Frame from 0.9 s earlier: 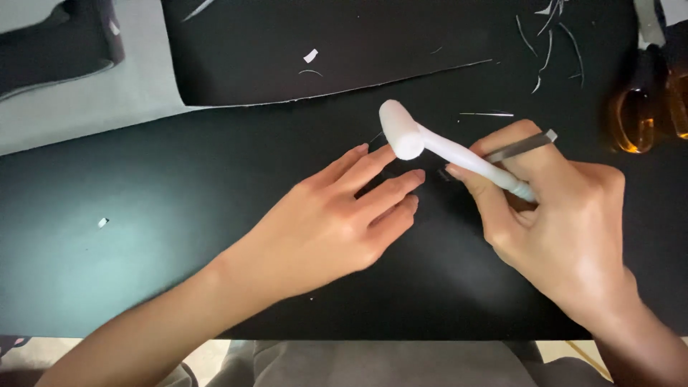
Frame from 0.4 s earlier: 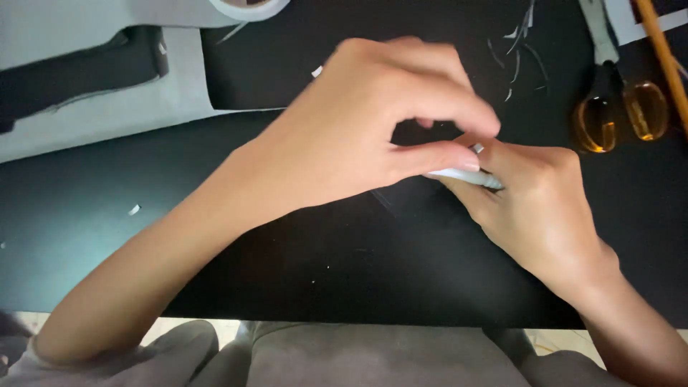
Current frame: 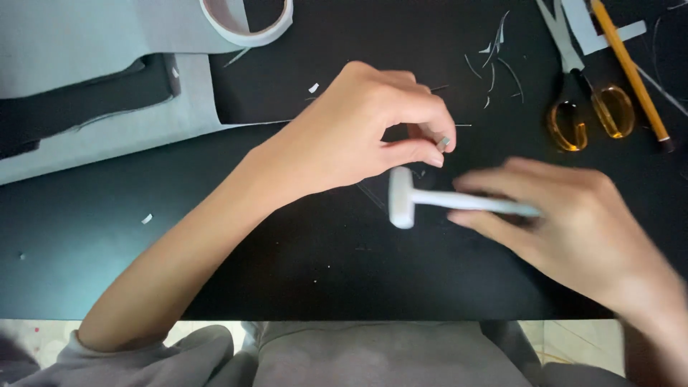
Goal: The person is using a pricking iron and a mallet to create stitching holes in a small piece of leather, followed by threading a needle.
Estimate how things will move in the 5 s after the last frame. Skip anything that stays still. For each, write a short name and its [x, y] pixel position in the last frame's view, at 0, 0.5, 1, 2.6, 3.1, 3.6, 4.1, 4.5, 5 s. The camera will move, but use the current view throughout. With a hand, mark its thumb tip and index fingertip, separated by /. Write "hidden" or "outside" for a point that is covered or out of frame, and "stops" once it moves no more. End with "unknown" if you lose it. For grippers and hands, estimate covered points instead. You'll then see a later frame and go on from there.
white mallet: [446, 200] [529, 150] [531, 159] [609, 143] outside outside [399, 53] stops
metal pricking iron: [443, 144] [439, 156] [435, 156] [439, 163] [446, 163] [441, 164] [424, 155] [417, 163] [484, 108]
left hand: [448, 155]/[444, 153] [441, 166]/[447, 152] [434, 167]/[439, 154] [440, 173]/[428, 168] [440, 182]/[427, 176] [442, 178]/[425, 172] [422, 167]/[426, 149] [412, 204]/[401, 187] [414, 222]/[411, 187]
right hand: [465, 225]/[463, 185] [561, 202]/[549, 180] [576, 219]/[571, 208] outside [650, 252]/[636, 253] [585, 90]/[579, 128] [442, 161]/[426, 115] [421, 173]/[420, 168] [448, 140]/[451, 130]

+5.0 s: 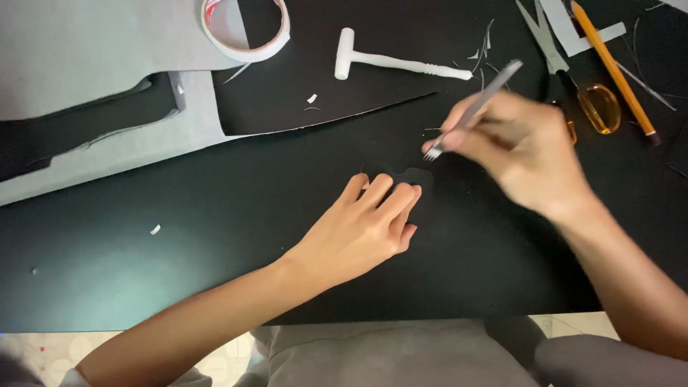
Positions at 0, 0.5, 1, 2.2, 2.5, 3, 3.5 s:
metal pricking iron: [473, 110] [402, 18] [400, 25] stops
small black leather piece: [411, 183] [411, 183] [411, 183] [411, 183] [411, 183] [411, 183] [418, 213]
sewing needle: [434, 129] [434, 129] [434, 129] [448, 131] [452, 137] [475, 98] [479, 148]
left hand: [413, 223]/[408, 188] [400, 210]/[395, 164] [395, 180]/[399, 156] [441, 140]/[439, 139] [429, 129]/[424, 137] [406, 201]/[404, 155] [410, 200]/[410, 174]
right hand: [441, 142]/[443, 132] [428, 17]/[429, 6] [441, 138]/[442, 118] [474, 105]/[468, 103] [438, 151]/[438, 119] [493, 104]/[489, 96] [494, 159]/[488, 145]

